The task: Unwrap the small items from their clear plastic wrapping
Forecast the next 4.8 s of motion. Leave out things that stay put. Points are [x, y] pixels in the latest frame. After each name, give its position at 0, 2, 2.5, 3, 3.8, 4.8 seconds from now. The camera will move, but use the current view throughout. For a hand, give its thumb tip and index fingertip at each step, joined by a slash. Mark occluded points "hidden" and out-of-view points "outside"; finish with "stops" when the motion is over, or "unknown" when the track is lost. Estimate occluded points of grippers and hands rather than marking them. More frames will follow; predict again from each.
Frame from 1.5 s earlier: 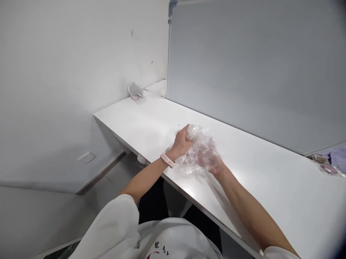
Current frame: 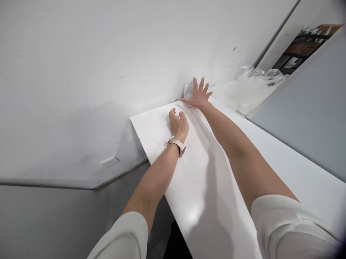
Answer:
green and silver foil packet: hidden [202, 100] [224, 134] [254, 167] hidden hidden
clear plastic wrapping sheet: hidden [208, 99] [229, 154] [240, 201] hidden hidden
purple and silver foil packet: [190, 90] [254, 210] outside outside hidden hidden
clear plastic wrapping sheet: [190, 91] [248, 211] outside outside hidden hidden
left hand: [180, 113]/[176, 108] [280, 87]/[263, 104] [268, 170]/[256, 159] [264, 197]/[255, 167] outside/[341, 246] unknown
right hand: [184, 96]/[197, 80] [267, 250]/[243, 224] outside unknown

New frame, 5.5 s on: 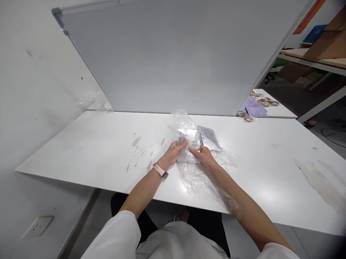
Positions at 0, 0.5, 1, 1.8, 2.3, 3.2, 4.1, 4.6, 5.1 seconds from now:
green and silver foil packet: [189, 145] [178, 138] [176, 147] [176, 158] [176, 152] stops
clear plastic wrapping sheet: [192, 162] [178, 137] [185, 166] [188, 175] [189, 159] [179, 162] stops
purple and silver foil packet: [209, 138] [209, 138] [209, 138] [209, 138] [218, 131] [210, 139] stops
clear plastic wrapping sheet: [210, 140] [210, 140] [210, 140] [210, 140] [217, 133] [208, 139] stops
small pink round item: hidden hidden hidden [182, 150] [171, 144] [166, 146] [166, 146] [169, 145] [172, 145]
left hand: [188, 141]/[189, 142] [170, 131]/[176, 133] [176, 137]/[174, 136] [182, 147]/[181, 144] [167, 141]/[165, 134] [159, 155]/[161, 142] [145, 139]/[142, 140] [169, 147]/[169, 141] [173, 150]/[173, 144]
right hand: [189, 147]/[188, 147] [194, 151]/[188, 143] [186, 153]/[194, 139] [190, 154]/[189, 150] [220, 144]/[215, 139] [189, 161]/[183, 157] [189, 160]/[183, 158] [183, 152]/[183, 145] [171, 143]/[177, 145]

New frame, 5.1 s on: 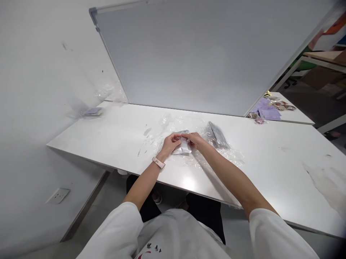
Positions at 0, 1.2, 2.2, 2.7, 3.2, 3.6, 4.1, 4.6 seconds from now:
green and silver foil packet: [182, 143] [260, 118] [258, 118] stops
clear plastic wrapping sheet: [178, 138] [184, 141] [142, 130] stops
purple and silver foil packet: [218, 135] [218, 135] [241, 129] [194, 142] [197, 153] [186, 147] [190, 145] [200, 148]
clear plastic wrapping sheet: [216, 135] [216, 135] [241, 128] [197, 139] [199, 148] [188, 151] [195, 157] [204, 153]
small pink round item: [181, 137] [267, 125] [268, 129] stops
left hand: [181, 141]/[181, 136] [180, 139]/[184, 138] [204, 141]/[206, 140] [194, 134]/[198, 137] [193, 140]/[193, 137] [176, 130]/[176, 130] [183, 127]/[195, 132] [196, 139]/[190, 129]
right hand: [180, 135]/[185, 137] [268, 126]/[275, 122] [247, 128]/[244, 129] [202, 143]/[203, 140] [203, 148]/[206, 138] [205, 171]/[197, 167] [188, 157]/[195, 135] [205, 140]/[197, 142]

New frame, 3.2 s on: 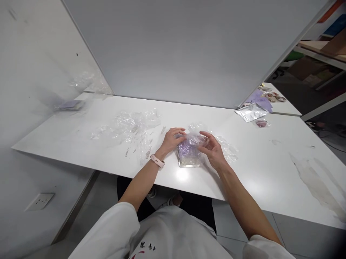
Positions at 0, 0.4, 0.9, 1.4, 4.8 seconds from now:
purple and silver foil packet: [190, 151] [179, 144] [183, 143] [193, 145] [187, 148]
clear plastic wrapping sheet: [192, 145] [180, 148] [187, 156] [197, 151] [192, 134]
left hand: [186, 137]/[186, 134] [167, 126]/[168, 126] [174, 124]/[187, 128] [188, 136]/[182, 125] [179, 126]/[182, 142]
right hand: [197, 146]/[199, 134] [199, 172]/[190, 167] [180, 157]/[187, 132] [199, 137]/[190, 139] [188, 139]/[189, 142]

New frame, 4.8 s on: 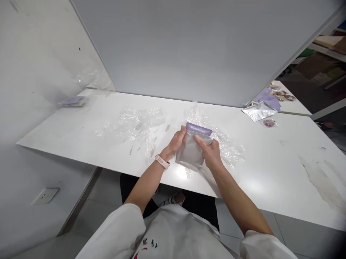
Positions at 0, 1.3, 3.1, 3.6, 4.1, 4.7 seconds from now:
clear plastic wrapping sheet: [131, 126] [131, 126] [131, 126] [131, 126] [73, 118] [76, 117]
purple and silver foil packet: [193, 147] hidden [268, 87] [267, 98] stops
clear plastic wrapping sheet: [199, 133] [173, 139] [152, 133] [152, 133] [140, 117] [143, 117]
clear bubble wrap sheet: [227, 147] [227, 147] [227, 147] [227, 147] [226, 149] [212, 147]
small red and white packet: hidden hidden hidden [230, 139] [221, 145] [202, 144]
left hand: [186, 124]/[188, 140] [183, 136]/[182, 136] [273, 97]/[272, 94] [246, 180]/[237, 176] [148, 131]/[144, 125] [208, 131]/[209, 135]

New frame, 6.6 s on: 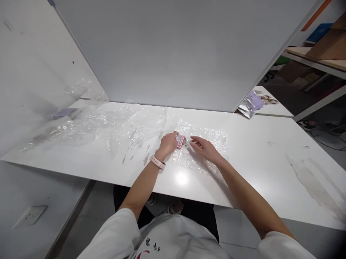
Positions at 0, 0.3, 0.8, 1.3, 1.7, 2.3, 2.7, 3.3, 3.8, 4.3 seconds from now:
clear plastic wrapping sheet: [135, 126] [135, 126] [135, 126] [135, 126] [135, 126] [135, 126] [135, 126] [137, 125] [145, 135] [188, 145]
clear bubble wrap sheet: [198, 145] [198, 145] [195, 147] [194, 146] [190, 141] [186, 136] [188, 135] [184, 150] [184, 156] [181, 156]
small red and white packet: [181, 141] [184, 142] [202, 135] [253, 147] [257, 126] [250, 116] [245, 109] stops
left hand: [174, 140]/[179, 135] [177, 142]/[183, 136] [173, 139]/[177, 132] [203, 160]/[199, 145] unknown
right hand: [190, 144]/[188, 138] [180, 144]/[183, 132] [201, 134]/[204, 123] [243, 148]/[260, 139] [248, 123]/[263, 122] unknown

